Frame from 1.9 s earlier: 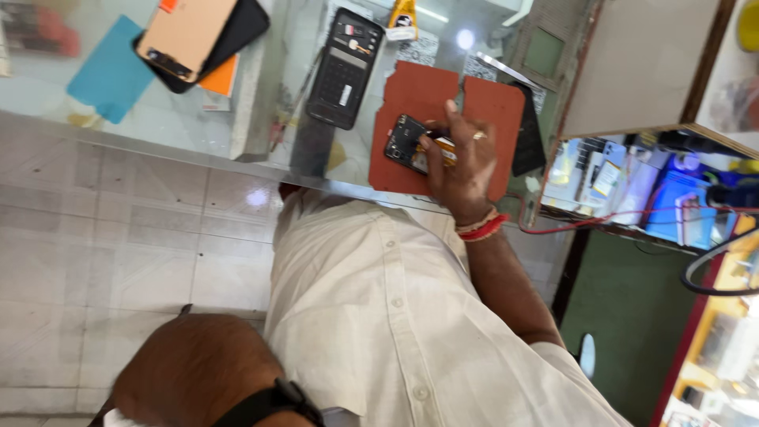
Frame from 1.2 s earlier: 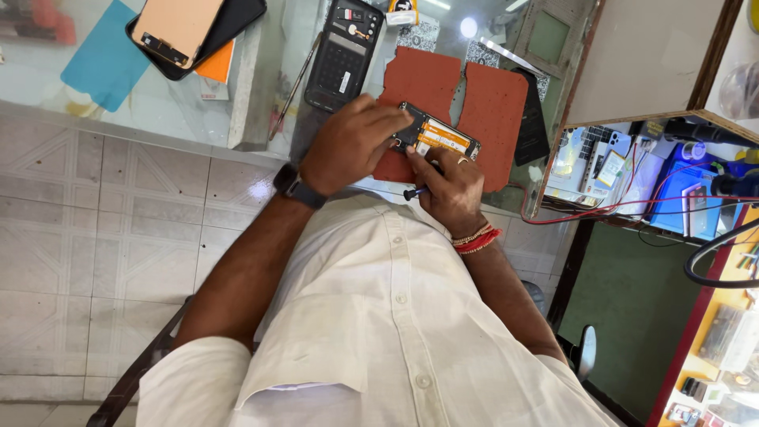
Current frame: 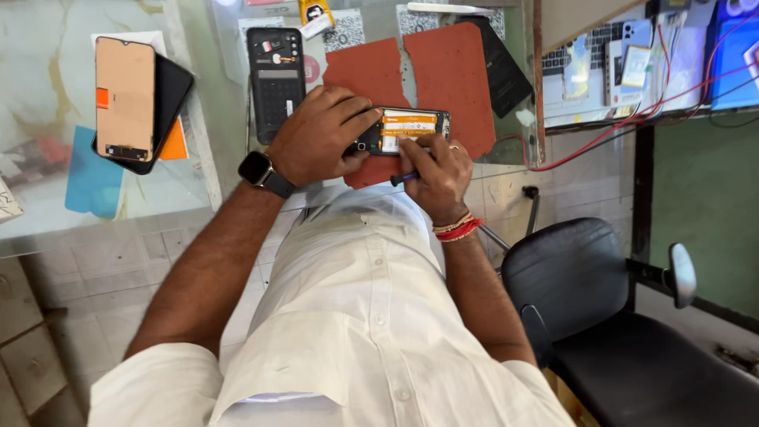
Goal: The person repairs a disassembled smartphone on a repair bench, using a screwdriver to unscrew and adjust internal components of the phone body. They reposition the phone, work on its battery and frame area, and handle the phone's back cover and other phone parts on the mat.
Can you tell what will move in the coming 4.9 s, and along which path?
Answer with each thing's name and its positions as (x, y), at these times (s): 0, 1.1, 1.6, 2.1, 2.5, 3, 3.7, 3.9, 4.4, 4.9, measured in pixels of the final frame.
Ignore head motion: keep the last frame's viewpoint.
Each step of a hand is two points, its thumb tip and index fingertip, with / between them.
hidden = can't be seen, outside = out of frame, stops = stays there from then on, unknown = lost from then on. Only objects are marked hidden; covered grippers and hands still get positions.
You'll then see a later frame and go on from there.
opened smartphone body with exposed battery: (401, 132) (401, 132) (403, 130) (407, 131) (408, 131) (410, 131) (414, 131) (419, 131) (426, 131) (409, 131)
small purple and black screwdriver: (413, 176) (397, 185) (399, 189) (390, 186) (391, 183) (393, 154) (401, 173) (410, 171) (415, 172) (388, 161)
left hand: (359, 154)/(378, 112) (360, 152)/(367, 125) (368, 156)/(379, 111) (371, 148)/(383, 105) (381, 118)/(386, 108) (387, 104)/(390, 100) (336, 165)/(333, 155) (327, 193)/(321, 180) (328, 194)/(325, 181) (366, 140)/(380, 108)
right hand: (402, 148)/(400, 137) (393, 168)/(377, 143) (398, 170)/(375, 145) (394, 164)/(369, 140) (396, 162)/(366, 135) (375, 144)/(376, 121) (384, 151)/(382, 129) (396, 150)/(390, 132) (404, 154)/(395, 136) (384, 152)/(378, 122)

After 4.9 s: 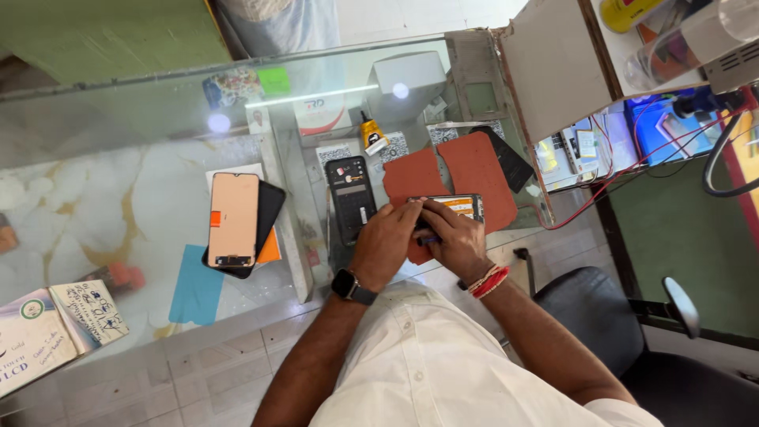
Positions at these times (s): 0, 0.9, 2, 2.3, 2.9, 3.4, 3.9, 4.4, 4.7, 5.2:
small purple and black screwdriver: (429, 240) (465, 239) (462, 226) (416, 181) (388, 185) (386, 181) (390, 184) (388, 180) (409, 176) (466, 207)
left hand: (410, 225)/(420, 198) (401, 231)/(401, 194) (420, 226)/(408, 187) (415, 219)/(409, 191) (420, 217)/(413, 213) (420, 219)/(409, 208) (416, 220)/(412, 211) (418, 222)/(409, 212) (421, 221)/(409, 198) (417, 233)/(405, 192)
right hand: (423, 232)/(419, 209) (441, 229)/(442, 219) (442, 220)/(444, 208) (407, 188)/(407, 174) (379, 188)/(373, 151) (378, 187)/(370, 156) (380, 187)/(376, 155) (378, 187)/(376, 161) (404, 180)/(413, 148) (455, 205)/(480, 172)

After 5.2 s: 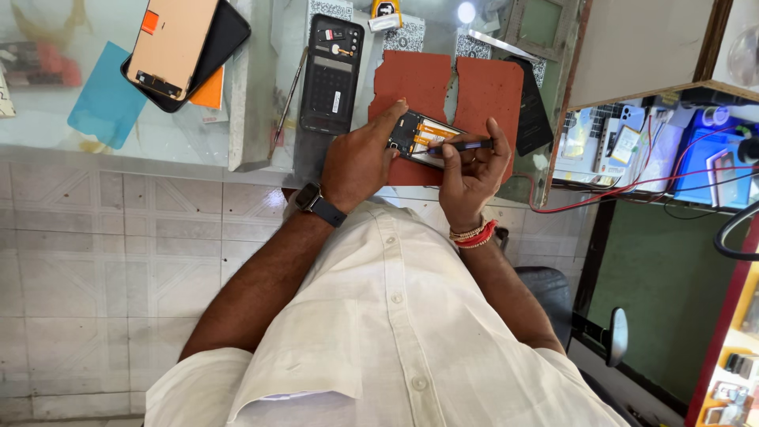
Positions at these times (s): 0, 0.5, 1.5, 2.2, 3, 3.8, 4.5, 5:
small purple and black screwdriver: (459, 147) (455, 146) (441, 159) (430, 158) (419, 159) (422, 158) (424, 157) hidden
right hand: (449, 141)/(493, 112) (443, 142)/(485, 113) (427, 153)/(456, 134) (424, 162)/(436, 135) (407, 162)/(413, 143) (408, 164)/(413, 144) (417, 157)/(427, 139) (407, 156)/(412, 143)

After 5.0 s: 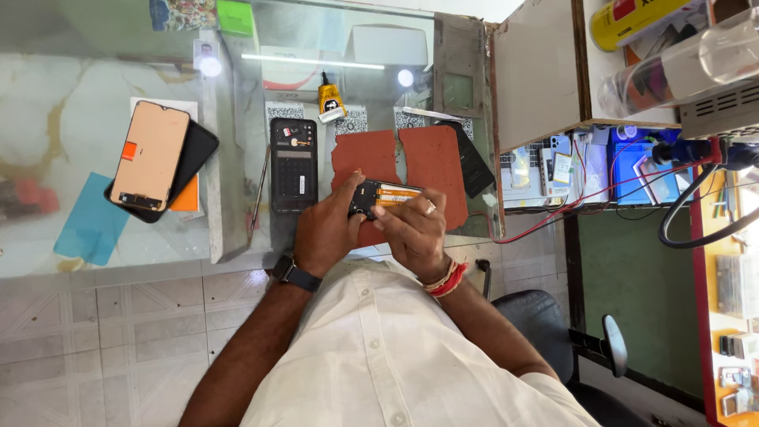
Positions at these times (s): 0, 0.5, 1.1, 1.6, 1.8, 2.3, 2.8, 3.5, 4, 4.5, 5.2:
small purple and black screwdriver: hidden hidden hidden hidden (419, 213) (354, 177) (329, 157) (368, 161) (399, 191) (395, 191) (380, 205)
left hand: (363, 218)/(358, 170) (361, 220)/(357, 171) (359, 218)/(356, 171) (360, 219)/(356, 170) (358, 218)/(357, 173) (370, 214)/(371, 204) (373, 220)/(373, 215) (344, 246)/(340, 239) (359, 257)/(348, 242) (361, 258)/(349, 241) (368, 251)/(368, 234)
right hand: (373, 218)/(375, 207) (372, 221)/(373, 205) (369, 221)/(370, 210) (373, 221)/(387, 206) (407, 213)/(445, 191) (343, 187)/(358, 148) (315, 166)/(321, 134) (354, 170)/(379, 131) (383, 195)/(415, 161) (379, 195)/(409, 161) (367, 206)/(381, 184)

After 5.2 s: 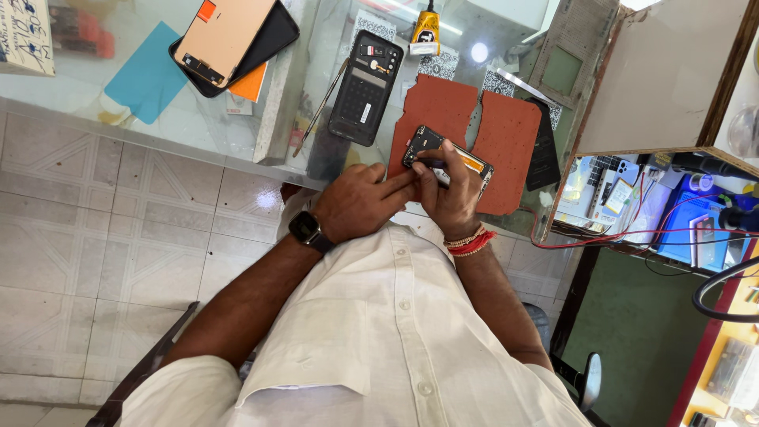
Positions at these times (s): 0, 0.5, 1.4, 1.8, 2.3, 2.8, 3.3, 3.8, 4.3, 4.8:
small purple and black screwdriver: (435, 164) (427, 166) hidden hidden hidden hidden hidden (439, 138) (388, 111) (390, 110)
left hand: (402, 207)/(409, 190) (398, 195)/(406, 182) (396, 199)/(395, 187) (400, 201)/(401, 183) (405, 201)/(401, 190) (409, 199)/(413, 184) (410, 197)/(413, 185) (398, 194)/(403, 181) (340, 191)/(333, 176) (347, 193)/(342, 179)
right hand: (420, 161)/(447, 141) (421, 159)/(430, 142) (395, 168)/(406, 142) (396, 169)/(406, 137) (398, 168)/(410, 141) (407, 161)/(415, 137) (406, 161)/(416, 137) (423, 137)/(465, 105) (375, 114)/(399, 76) (376, 113)/(403, 74)

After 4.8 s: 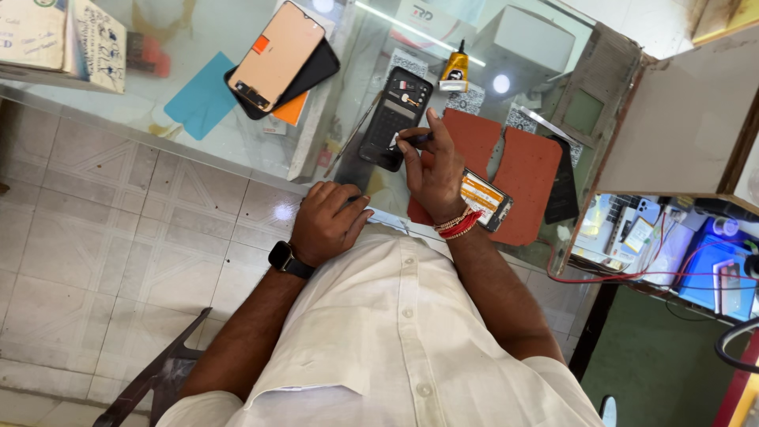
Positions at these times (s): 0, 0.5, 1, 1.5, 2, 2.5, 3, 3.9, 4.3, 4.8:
small purple and black screwdriver: (416, 139) (556, 216) (537, 217) (539, 223) (535, 217) (532, 216) (527, 213) stops
left hand: (369, 214)/(365, 200) (416, 289)/(431, 258) outside outside (451, 263)/(467, 231) (453, 261)/(468, 225) (453, 263)/(475, 224) (457, 250)/(485, 229) (469, 242)/(490, 227) (471, 243)/(491, 228)
right hand: (402, 140)/(431, 107) (543, 210)/(604, 210) (530, 213)/(581, 210) (531, 217)/(585, 214) (528, 208)/(580, 201) (524, 208)/(573, 200) (514, 206)/(551, 192) (518, 203)/(541, 182) stops

